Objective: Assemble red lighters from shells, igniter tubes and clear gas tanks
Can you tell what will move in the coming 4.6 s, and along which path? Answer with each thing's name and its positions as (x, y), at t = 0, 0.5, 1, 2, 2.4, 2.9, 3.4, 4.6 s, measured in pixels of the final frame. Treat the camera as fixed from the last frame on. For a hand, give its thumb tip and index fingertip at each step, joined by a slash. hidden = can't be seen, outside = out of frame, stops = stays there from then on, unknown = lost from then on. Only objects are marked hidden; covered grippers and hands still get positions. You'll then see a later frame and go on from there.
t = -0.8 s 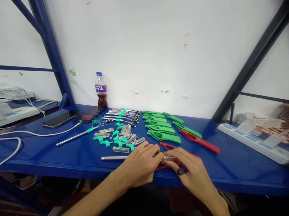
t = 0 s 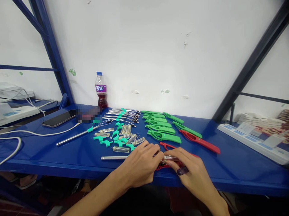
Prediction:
metal igniter tube with green collar: (121, 158) (122, 158) (122, 158) (130, 158) (130, 158) (132, 156) (131, 158) (81, 119)
left hand: (152, 159)/(159, 160) (156, 159)/(158, 162) (158, 159)/(158, 162) (134, 129)/(134, 124) (131, 127)/(131, 125) (136, 161)/(140, 160) (124, 161)/(142, 158) (83, 117)/(85, 119)

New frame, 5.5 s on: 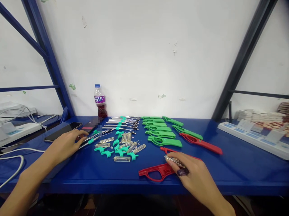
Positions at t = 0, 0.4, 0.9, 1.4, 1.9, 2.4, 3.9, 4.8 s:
red lighter shell half (open side up): (162, 171) (163, 172) (164, 170) (166, 172) (172, 171) (175, 175) (197, 173) (207, 151)
red lighter shell half (cover with sticker): (173, 151) (173, 151) (173, 151) (182, 154) (186, 156) (178, 170) (197, 168) (207, 148)
clear gas tank: (172, 160) (170, 159) (171, 152) (159, 156) stops
small purple-handled screwdriver: (182, 172) (185, 171) (192, 169) (207, 164) (226, 170) (214, 174) (232, 175) (211, 133)
left hand: (87, 134)/(88, 136) (120, 152)/(124, 151) (142, 182)/(149, 179) (136, 181)/(152, 182) (139, 185)/(160, 174) (148, 175)/(154, 174) (146, 170)/(149, 169) (144, 169)/(150, 168)
right hand: (170, 161)/(166, 158) (171, 161)/(165, 157) (179, 157)/(173, 154) (192, 158)/(188, 152) (201, 164)/(197, 153) (194, 170)/(188, 161) (212, 173)/(206, 163) (217, 142)/(219, 136)

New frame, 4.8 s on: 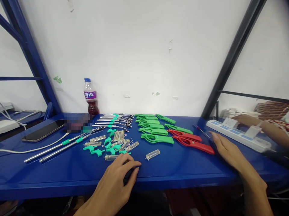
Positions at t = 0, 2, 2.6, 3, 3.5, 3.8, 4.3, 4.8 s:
red lighter shell half (open side up): (195, 146) (195, 146) (195, 147) (194, 161) (164, 160) (164, 161) stops
red lighter shell half (cover with sticker): (196, 144) (196, 144) (195, 144) (194, 157) (165, 155) (185, 149) (204, 154) (204, 154)
small purple-handled screwdriver: (200, 130) (194, 125) stops
left hand: (136, 167)/(142, 166) (135, 168)/(140, 158) (136, 170)/(141, 163) (134, 168)/(139, 159) (133, 168)/(139, 159) (133, 168)/(139, 159) (132, 168)/(140, 164) (73, 143)/(77, 141)
right hand: (205, 138)/(206, 133) (207, 142)/(209, 137) (198, 147)/(198, 141) (199, 159)/(197, 151) (171, 154)/(170, 147) (192, 151)/(191, 144) (206, 153)/(207, 146) (172, 164)/(169, 154)

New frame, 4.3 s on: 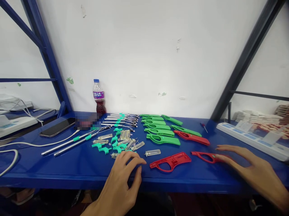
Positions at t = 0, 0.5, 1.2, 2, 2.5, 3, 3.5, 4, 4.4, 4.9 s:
red lighter shell half (open side up): (171, 161) (172, 164) (172, 168) (168, 172) (168, 170) stops
metal igniter tube with green collar: (89, 137) (87, 138) (87, 137) (137, 168) (140, 169) (141, 173) (144, 172) (142, 170) (141, 171) (142, 172)
left hand: (138, 167)/(146, 164) (84, 139)/(86, 137) (82, 139)/(80, 139) (125, 171)/(134, 163) (130, 180)/(140, 165) (131, 177)/(140, 170) (132, 175)/(141, 163) (124, 174)/(140, 166) (124, 175)/(140, 168) (122, 177)/(141, 167)
right hand: (217, 157)/(217, 150) (179, 166)/(175, 155) (179, 171)/(177, 163) (176, 173)/(173, 166) (176, 174)/(173, 166) (175, 173)/(172, 168) stops

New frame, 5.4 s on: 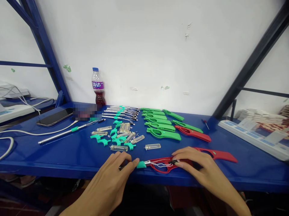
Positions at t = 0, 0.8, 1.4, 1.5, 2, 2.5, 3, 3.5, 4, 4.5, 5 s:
metal igniter tube with green collar: (141, 164) (141, 165) (141, 165) (141, 165) (142, 165) (142, 163) (120, 162) stops
green plastic trigger: (130, 145) (130, 145) (130, 145) (130, 145) (130, 145) (130, 145) (130, 145) (130, 145) (130, 146) (147, 151) (166, 160)
left hand: (120, 168)/(140, 159) (120, 169)/(140, 160) (122, 168)/(141, 159) (122, 168)/(141, 160) (122, 168)/(141, 160) (126, 165)/(142, 157) (126, 143)/(129, 144) (126, 139)/(128, 146) (126, 140)/(128, 146) (134, 146)/(141, 150) (149, 157)/(159, 163)

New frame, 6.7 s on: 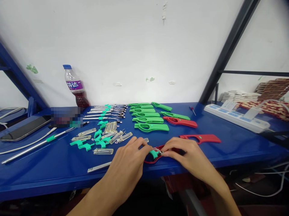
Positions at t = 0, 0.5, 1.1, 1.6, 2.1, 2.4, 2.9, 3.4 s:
metal igniter tube with green collar: (103, 166) (103, 166) (103, 166) (103, 166) (103, 166) (103, 166) (103, 166) (128, 157)
green plastic trigger: (154, 154) (154, 154) (154, 154) (154, 154) (153, 155) (151, 157) (150, 157) (149, 157)
left hand: (141, 151)/(153, 151) (145, 152)/(152, 154) (149, 154)/(151, 155) (148, 154)/(152, 154) (136, 157)/(149, 153) (131, 171)/(147, 153) (138, 161)/(149, 149) (127, 157)/(132, 162)
right hand: (162, 152)/(161, 154) (162, 152)/(160, 155) (161, 153)/(161, 155) (161, 151)/(161, 155) (162, 154)/(162, 160) (161, 158)/(161, 163) (161, 159)/(158, 161) (160, 160)/(158, 160)

